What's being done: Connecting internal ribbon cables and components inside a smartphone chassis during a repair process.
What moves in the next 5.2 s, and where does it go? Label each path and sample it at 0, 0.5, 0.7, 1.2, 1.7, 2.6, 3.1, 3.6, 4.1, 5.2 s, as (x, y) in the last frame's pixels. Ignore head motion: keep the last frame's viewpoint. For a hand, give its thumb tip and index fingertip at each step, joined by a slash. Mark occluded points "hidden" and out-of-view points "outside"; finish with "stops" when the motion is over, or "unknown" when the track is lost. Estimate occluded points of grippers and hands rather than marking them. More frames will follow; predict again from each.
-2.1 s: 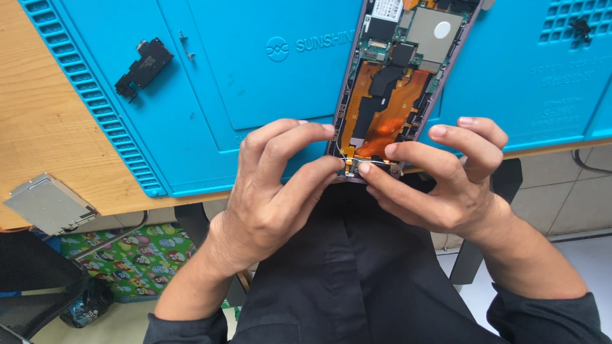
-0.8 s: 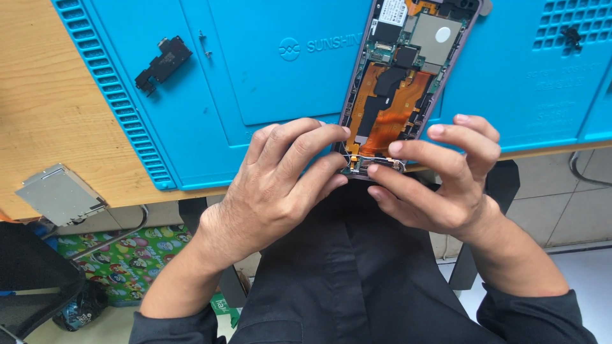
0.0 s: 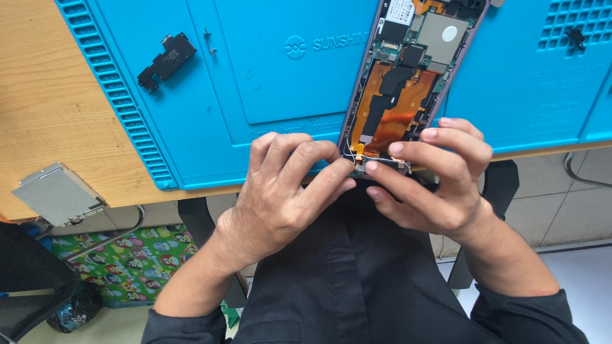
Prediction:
opened purple smartphone chassis: (409, 79) (409, 80) (406, 82) (398, 82) (397, 80) (401, 86) (403, 89) (404, 89) (404, 93) (399, 89)
small green circuit board: (358, 168) (358, 168) (356, 169) (355, 168) (353, 168) (347, 169) (349, 176) (349, 178) (346, 180) (335, 169)
left hand: (353, 176)/(344, 165) (353, 173)/(342, 162) (346, 169)/(339, 162) (349, 171)/(332, 161) (346, 170)/(330, 159) (347, 172)/(331, 164) (346, 179)/(338, 166) (353, 184)/(339, 172) (346, 180)/(331, 171) (328, 163)/(321, 152)
right hand: (369, 191)/(369, 168) (385, 164)/(383, 161) (390, 161)/(382, 167) (384, 160)/(376, 166) (386, 159)/(371, 166) (374, 185)/(357, 160) (355, 183)/(364, 165) (353, 168)/(364, 161) (381, 155)/(378, 151) (356, 173)/(356, 178)

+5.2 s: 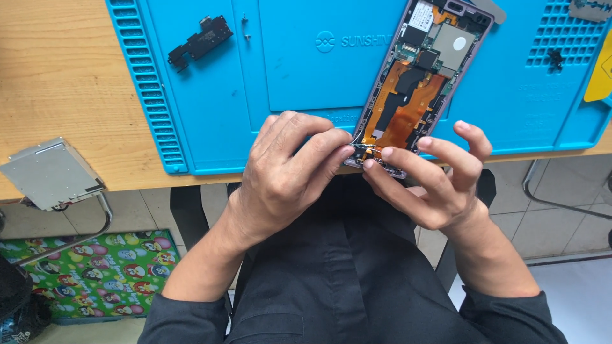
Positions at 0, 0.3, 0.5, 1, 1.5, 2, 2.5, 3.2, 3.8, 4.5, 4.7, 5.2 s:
small green circuit board: (357, 153) (357, 151) (358, 150) (357, 148) (352, 142) (344, 151) (353, 149) (356, 146) (360, 154) (375, 159) (378, 155) (369, 156)
left hand: (350, 147)/(345, 136) (350, 146)/(344, 138) (351, 145)/(344, 138) (351, 144)/(344, 135) (341, 131)/(338, 123) (337, 160)/(343, 164) (371, 166)/(373, 157) (347, 152)/(349, 154) (343, 162)/(344, 156) (362, 170)/(362, 168) (363, 168)/(366, 167) (359, 164)/(363, 156)
right hand: (367, 164)/(368, 167) (365, 165)/(368, 171) (365, 169)/(366, 166) (367, 172)/(371, 164) (364, 170)/(371, 163) (366, 165)/(370, 162) (372, 165)/(385, 165) (373, 170)/(380, 163) (399, 142)/(401, 138) (410, 151)/(413, 146) (406, 159)/(406, 152) (383, 161)/(382, 162)

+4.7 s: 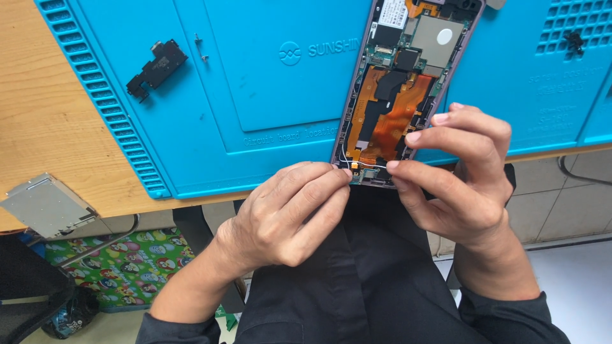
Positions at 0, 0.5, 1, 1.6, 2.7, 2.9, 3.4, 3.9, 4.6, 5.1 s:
small green circuit board: (356, 176) (350, 173) (347, 174) (344, 171) (343, 173) (338, 174) (337, 169) (340, 172) (341, 168) (341, 166)
left hand: (339, 193)/(344, 189) (336, 187)/(342, 177) (332, 184)/(338, 172) (328, 180)/(335, 171) (323, 183)/(330, 172) (342, 186)/(351, 174) (359, 190)/(364, 170) (358, 193)/(363, 171) (348, 186)/(359, 175) (349, 185)/(359, 169)
right hand: (391, 175)/(392, 166) (370, 175)/(367, 177) (367, 173)/(359, 174) (361, 174)/(354, 173) (366, 180)/(362, 177) (364, 179)/(362, 176) (375, 185)/(380, 178) (375, 181)/(379, 180) (375, 174)/(375, 180) (378, 176)/(372, 173)

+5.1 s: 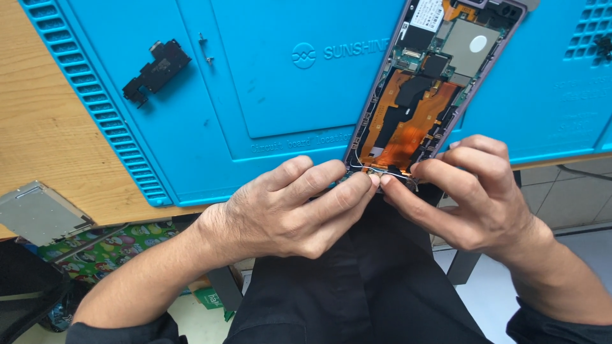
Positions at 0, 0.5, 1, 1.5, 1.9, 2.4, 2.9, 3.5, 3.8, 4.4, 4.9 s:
opened purple smartphone chassis: (426, 89) (425, 89) (424, 90) (424, 100) (458, 178) (405, 281) outside outside outside outside outside
small green circuit board: (352, 173) (352, 174) (357, 179) (398, 213) (425, 236) (452, 259) (450, 286) (448, 321) (447, 339) (441, 332) (437, 332)
left hand: (363, 196)/(373, 179) (359, 197)/(370, 182) (331, 182)/(346, 164) (389, 170)/(451, 136) (398, 202)/(532, 143) (402, 338)/(397, 292) outside outside outside/(415, 341) outside outside
right hand: (389, 182)/(384, 180) (389, 192)/(390, 177) (394, 194)/(393, 179) (451, 247)/(469, 233) (507, 278)/(519, 246) (402, 289)/(373, 255) (405, 327)/(394, 306) (400, 326)/(396, 307) (404, 327)/(394, 317) (401, 334)/(384, 316) outside/(381, 308)

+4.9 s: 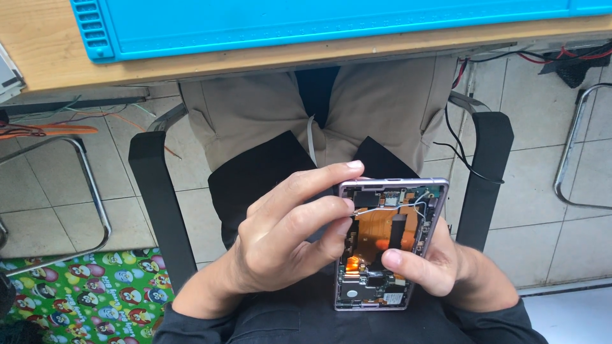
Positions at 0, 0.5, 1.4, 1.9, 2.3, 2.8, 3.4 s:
opened purple smartphone chassis: (386, 244) (385, 239) (377, 244) (372, 247) (373, 247) (370, 248) (371, 235)
small green circuit board: (427, 193) (428, 187) (419, 201) (412, 208) (409, 208) (402, 207) hidden
left hand: (349, 218)/(346, 205) (344, 220)/(343, 214) (360, 223)/(355, 183) (374, 213)/(375, 192) (387, 211)/(393, 196) (395, 222)/(385, 197) (398, 198)/(378, 193)
right hand: (387, 255)/(362, 211) (382, 257)/(358, 215) (372, 260)/(357, 250) (374, 257)/(359, 247) (375, 257)/(370, 253) (369, 256)/(358, 246) (405, 225)/(377, 218)

